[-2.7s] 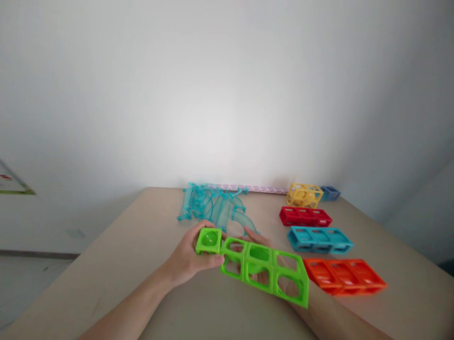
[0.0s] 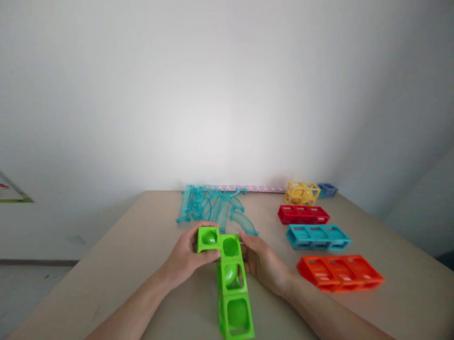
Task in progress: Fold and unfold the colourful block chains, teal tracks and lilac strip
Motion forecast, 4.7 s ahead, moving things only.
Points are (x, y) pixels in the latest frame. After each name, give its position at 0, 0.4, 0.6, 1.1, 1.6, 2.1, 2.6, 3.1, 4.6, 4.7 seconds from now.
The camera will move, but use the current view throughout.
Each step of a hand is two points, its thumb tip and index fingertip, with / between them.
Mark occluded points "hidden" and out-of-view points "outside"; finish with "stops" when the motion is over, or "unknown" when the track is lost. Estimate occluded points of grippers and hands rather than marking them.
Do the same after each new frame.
green block chain: (231, 275) (235, 272) (240, 276) (241, 281) (239, 255) (227, 254) (225, 232) (235, 230) (220, 254) (209, 274)
left hand: (221, 254)/(217, 230) (214, 246)/(210, 223) (212, 250)/(213, 230) (222, 269)/(226, 241) (222, 262)/(220, 243) (208, 229)/(204, 228) (211, 232)/(215, 231) (216, 241)/(218, 231) (215, 232)/(220, 237) (213, 231)/(223, 240)
right hand: (240, 233)/(224, 246) (234, 245)/(233, 259) (234, 245)/(238, 265) (233, 247)/(232, 263) (243, 233)/(234, 244) (238, 242)/(233, 246) (233, 253)/(227, 233) (238, 240)/(234, 244) (233, 259)/(233, 265) (231, 265)/(226, 278)

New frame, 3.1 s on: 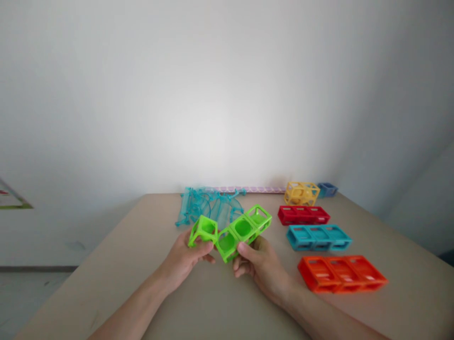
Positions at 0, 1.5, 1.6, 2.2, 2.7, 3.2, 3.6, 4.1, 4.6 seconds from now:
green block chain: (234, 232) (218, 257) (208, 277) (208, 276) (238, 235) (232, 232) (229, 232) (234, 238) (233, 244)
left hand: (214, 244)/(217, 233) (214, 234)/(219, 239) (211, 233)/(222, 242) (211, 236)/(221, 240) (219, 241)/(219, 244) (221, 246)/(224, 245) (216, 242)/(219, 240) (209, 236)/(212, 235) (209, 237)/(215, 253)
right hand: (236, 242)/(233, 247) (232, 261)/(232, 268) (230, 268)/(225, 282) (232, 268)/(230, 282) (231, 254)/(226, 251) (238, 238)/(233, 245) (234, 244)/(232, 247) (239, 238)/(233, 245) (241, 240)/(231, 243)

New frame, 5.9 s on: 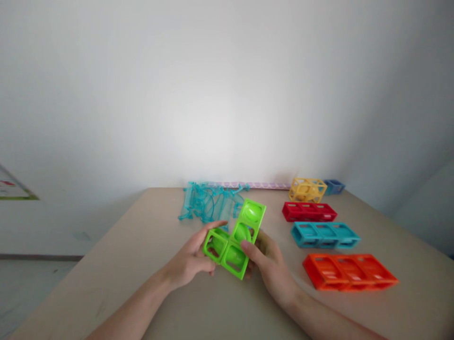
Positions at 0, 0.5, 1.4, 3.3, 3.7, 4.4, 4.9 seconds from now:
green block chain: (236, 241) (238, 236) (239, 231) (223, 235) (226, 241) (228, 255) (224, 251)
left hand: (217, 267)/(225, 224) (223, 253)/(220, 213) (217, 241)/(213, 215) (219, 236)/(215, 223) (224, 245)/(218, 230) (231, 264)/(226, 233) (227, 252)/(221, 226)
right hand: (241, 239)/(239, 240) (243, 249)/(239, 238) (254, 234)/(246, 235) (247, 235)/(245, 231) (242, 239)/(255, 226) (239, 246)/(249, 249) (238, 248)/(243, 248)

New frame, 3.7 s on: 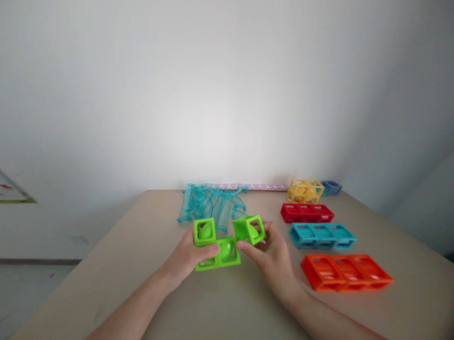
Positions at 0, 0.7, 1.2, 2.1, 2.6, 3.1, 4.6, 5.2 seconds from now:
green block chain: (224, 244) (226, 257) (222, 253) (302, 205) (304, 209) (273, 229) (219, 253) (219, 252)
left hand: (222, 247)/(216, 232) (229, 266)/(224, 235) (225, 254)/(219, 228) (219, 246)/(220, 225) (218, 242)/(223, 233) (221, 244)/(225, 235) (216, 238)/(213, 235) (219, 250)/(210, 234)
right hand: (240, 241)/(253, 228) (237, 249)/(247, 251) (236, 251)/(241, 250) (280, 175)/(284, 168) (307, 189)/(309, 187) (262, 209)/(264, 199) (229, 245)/(228, 231) (219, 262)/(228, 225)

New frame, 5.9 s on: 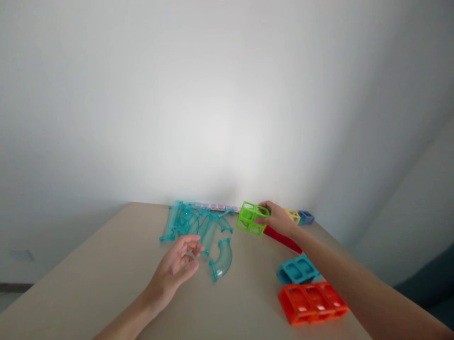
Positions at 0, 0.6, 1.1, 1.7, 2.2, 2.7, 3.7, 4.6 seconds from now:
green block chain: (253, 219) (253, 231) stops
turquoise block chain: (299, 270) (299, 270) (299, 270) (302, 274) (300, 268) (302, 262) (295, 261) (294, 259)
orange block chain: (313, 302) (313, 302) (313, 302) (315, 303) (303, 296) (294, 285) (315, 306) (316, 298)
left hand: (195, 257)/(198, 239) (196, 261)/(201, 247) (197, 265)/(203, 250) (198, 268)/(204, 256) (198, 267)/(205, 258) (198, 270)/(205, 262) (199, 274)/(206, 270) (200, 275)/(205, 274)
right hand: (257, 219)/(258, 209) (291, 242)/(280, 233) (300, 243)/(289, 240) (293, 249)/(310, 232) (291, 263)/(295, 252) (287, 267)/(291, 253) (305, 284)/(294, 256) (286, 263)/(281, 236)

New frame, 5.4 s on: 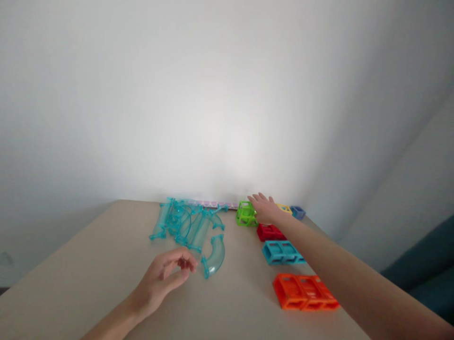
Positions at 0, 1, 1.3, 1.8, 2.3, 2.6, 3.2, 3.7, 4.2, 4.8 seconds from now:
pile of translucent teal tracks: (188, 223) (176, 220) (164, 219) stops
curved translucent teal track: (216, 257) (196, 241) (184, 238) hidden hidden hidden hidden hidden hidden hidden
straight translucent teal track: (161, 220) (148, 220) (136, 216) (135, 214) (132, 204) (136, 201) (154, 212) (129, 206) (120, 211) (144, 208)
straight translucent teal track: (200, 233) (186, 229) (173, 228) (173, 231) (175, 230) (175, 230) (176, 232) (182, 237) (143, 282) (143, 282)
left hand: (190, 269)/(195, 270) (158, 222)/(151, 212) (143, 221)/(135, 212) (145, 222)/(143, 216) (118, 216)/(115, 217) (119, 217)/(116, 214) (146, 222)/(134, 225) (120, 220)/(112, 222) (110, 223)/(104, 222) (134, 219)/(128, 217)
right hand: (254, 213)/(247, 199) (189, 229)/(203, 215) (177, 228)/(187, 214) (185, 233)/(178, 230) (182, 232)/(177, 227) (178, 228)/(191, 207) (170, 237)/(174, 221) (186, 227)/(178, 227) (162, 241)/(161, 243) (161, 247)/(165, 231)

